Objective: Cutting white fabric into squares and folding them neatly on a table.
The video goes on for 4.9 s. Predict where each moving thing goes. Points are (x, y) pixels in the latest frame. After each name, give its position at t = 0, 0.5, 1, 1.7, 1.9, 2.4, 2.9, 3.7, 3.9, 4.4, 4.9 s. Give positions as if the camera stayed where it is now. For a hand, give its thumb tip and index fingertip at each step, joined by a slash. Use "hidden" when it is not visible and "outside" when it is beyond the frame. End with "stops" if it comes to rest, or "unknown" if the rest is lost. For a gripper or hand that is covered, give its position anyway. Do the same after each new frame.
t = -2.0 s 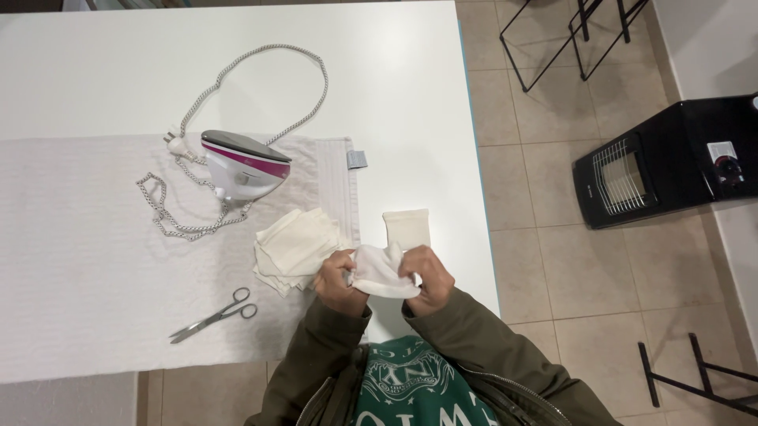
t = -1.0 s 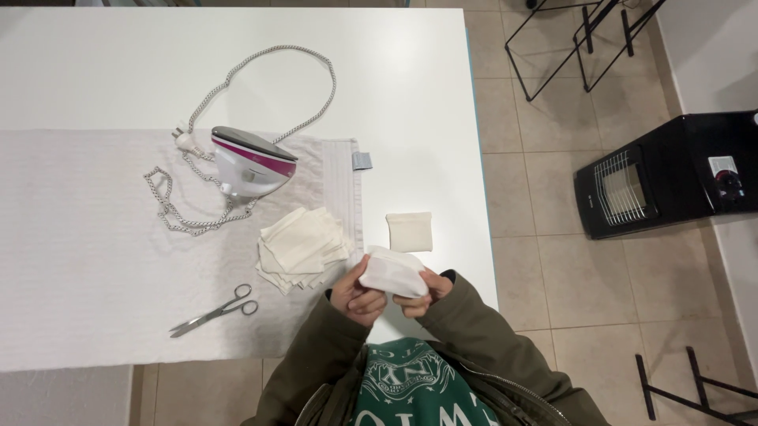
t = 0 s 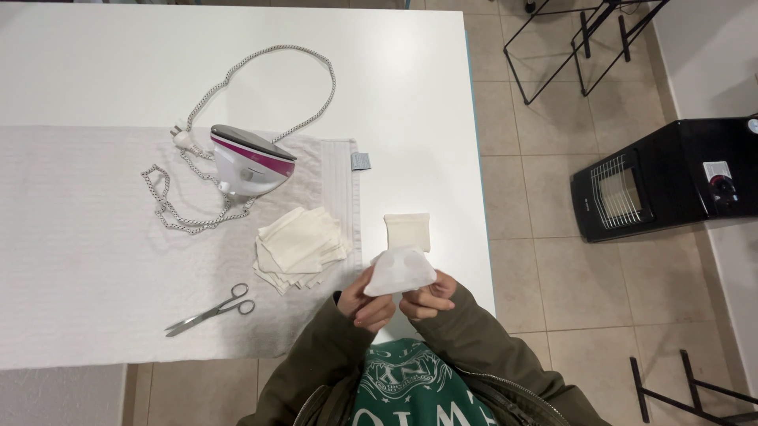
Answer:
white fabric square: (400, 272) (395, 254) (379, 271) (390, 270) (396, 270) (406, 232) stops
white fabric square: (298, 240) (298, 240) (298, 240) (298, 240) (298, 240) (298, 240) (298, 240) (347, 255) (350, 254) (355, 259) (336, 263)
left hand: (368, 263)/(397, 266) (379, 262)/(372, 252) (392, 277)/(381, 242) (370, 254)/(366, 254) (380, 255)/(373, 253) (389, 231)/(380, 214) (293, 222)/(285, 211) (357, 260)/(332, 230) (353, 256)/(343, 226) (359, 259)/(345, 239) (336, 258)/(321, 237)
right hand: (430, 273)/(417, 276) (407, 269)/(390, 264) (402, 272)/(401, 260) (405, 264)/(405, 246) (413, 249)/(392, 249) (421, 216)/(429, 218) (432, 217)/(450, 202) (360, 256)/(359, 246) (366, 263)/(360, 254) (368, 259)/(370, 243) (341, 294)/(331, 286)

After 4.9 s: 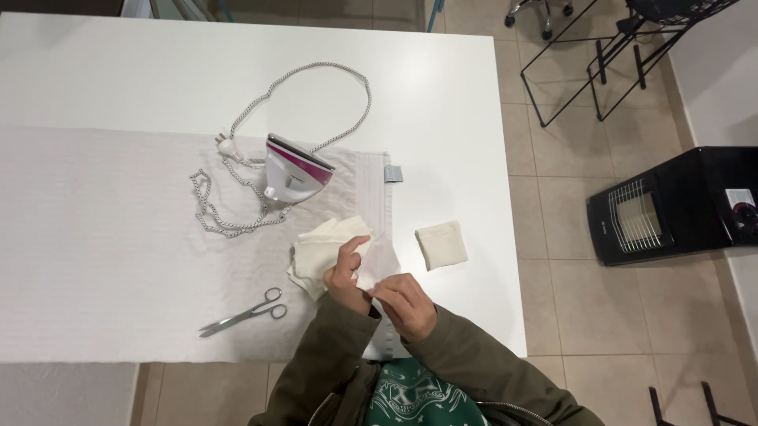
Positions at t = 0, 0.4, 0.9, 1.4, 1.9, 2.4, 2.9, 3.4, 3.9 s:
white fabric square: (377, 265) (370, 275) (374, 281) (423, 271) (411, 278) (421, 277) (434, 286) (437, 262) (422, 258)
left hand: (375, 261)/(362, 240) (364, 260)/(348, 273) (382, 268)/(356, 251) (416, 292)/(412, 284) (383, 258)/(408, 277) (391, 267)/(425, 284) (400, 271)/(426, 273) (419, 278)/(424, 261) (422, 270)/(411, 257)
right hand: (382, 294)/(377, 285) (377, 300)/(373, 282) (377, 299)/(375, 288) (423, 253)/(427, 239) (431, 269)/(417, 274) (439, 256)/(420, 277) (450, 264)/(431, 288) (447, 273)/(424, 269) (434, 266)/(430, 246)

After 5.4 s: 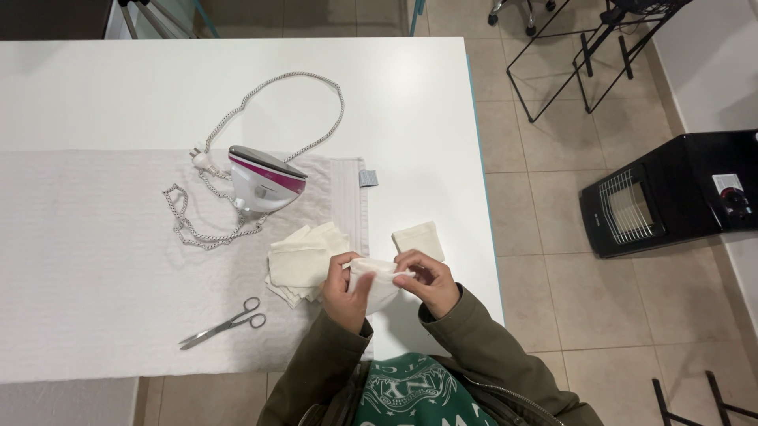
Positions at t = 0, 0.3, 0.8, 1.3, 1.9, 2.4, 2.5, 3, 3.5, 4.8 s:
white fabric square: (377, 282) (385, 288) (393, 281) (394, 283) (394, 295) (391, 302) (392, 302) (393, 307) (364, 322) outside
metal scissors: (226, 325) (226, 325) (226, 325) (226, 325) (226, 325) (226, 325) (226, 325) (226, 325) (226, 325) (286, 369)
left hand: (371, 269)/(359, 259) (383, 279)/(364, 257) (392, 289)/(376, 283) (394, 286)/(388, 264) (377, 269)/(377, 272) (387, 279)/(386, 276) (390, 282)/(389, 278) (392, 287)/(392, 284) (361, 304)/(358, 298) outside/(230, 424)
right hand: (397, 280)/(399, 275) (403, 276)/(406, 272) (404, 283)/(411, 260) (397, 287)/(405, 248) (408, 288)/(411, 288) (406, 281)/(407, 268) (404, 285)/(403, 266) (408, 280)/(407, 268) (399, 258)/(395, 250) (331, 355)/(279, 362)

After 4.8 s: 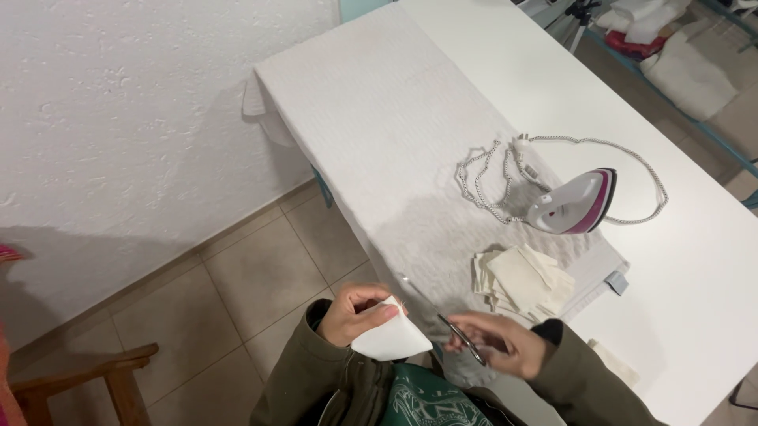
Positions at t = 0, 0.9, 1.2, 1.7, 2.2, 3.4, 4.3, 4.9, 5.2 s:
white fabric square: (392, 334) (403, 354) (407, 347) (475, 328) (551, 382) (652, 377) stops
white fabric square: (519, 279) (519, 279) (519, 279) (519, 279) (519, 279) (558, 269) (639, 368) (641, 355) (631, 370)
metal scissors: (449, 324) (442, 337) (444, 293) (452, 287) stops
left hand: (392, 312)/(401, 313) (406, 334)/(413, 333) (412, 326)/(420, 324) (473, 336)/(482, 307) (556, 363)/(552, 357) (535, 292)/(539, 287) (588, 350)/(598, 331) (615, 344)/(620, 303) (598, 349)/(624, 336)
right hand: (481, 354)/(448, 314) (451, 367)/(457, 337) (452, 318)/(461, 298) (482, 328)/(478, 315) (598, 391)/(574, 380) (547, 338)/(536, 334) (583, 375)/(596, 363) (569, 368)/(590, 358) (584, 378)/(603, 369)

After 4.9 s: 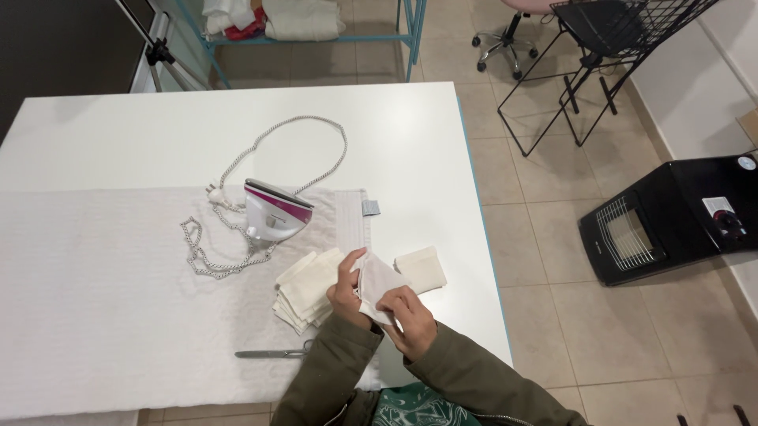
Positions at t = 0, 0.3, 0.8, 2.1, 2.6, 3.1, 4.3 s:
white fabric square: (379, 288) (391, 298) (409, 306) (394, 316) (395, 319) (415, 336) (414, 313)
left hand: (386, 276)/(358, 250) (385, 288)/(383, 267) (396, 326)/(400, 325) (370, 298)/(401, 308) (363, 302)/(405, 312) (388, 304)/(425, 309) (395, 332)/(381, 325)
right hand: (387, 320)/(383, 304) (408, 307)/(404, 293) (410, 294)/(410, 286) (430, 297)/(395, 296) (435, 298)/(396, 298) (444, 331)/(403, 314) (436, 322)/(442, 310)

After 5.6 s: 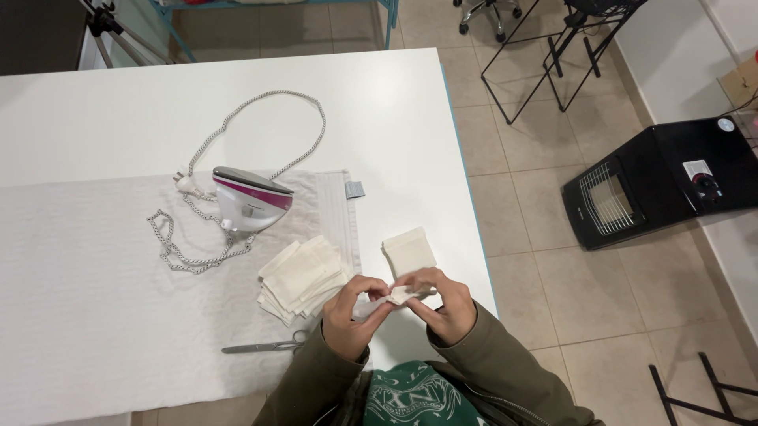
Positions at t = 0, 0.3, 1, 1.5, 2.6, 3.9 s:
white fabric square: (390, 301) (385, 304) (392, 302) (395, 301) (411, 249) (409, 233)
left hand: (396, 304)/(381, 283) (402, 310)/(386, 291) (397, 308)/(390, 299) (399, 306)/(393, 293) (395, 242)/(391, 246) (295, 250)/(292, 246)
right hand: (409, 302)/(412, 284) (408, 305)/(402, 294) (403, 313)/(409, 301) (406, 311)/(407, 298) (425, 238)/(431, 232) (350, 294)/(344, 286)

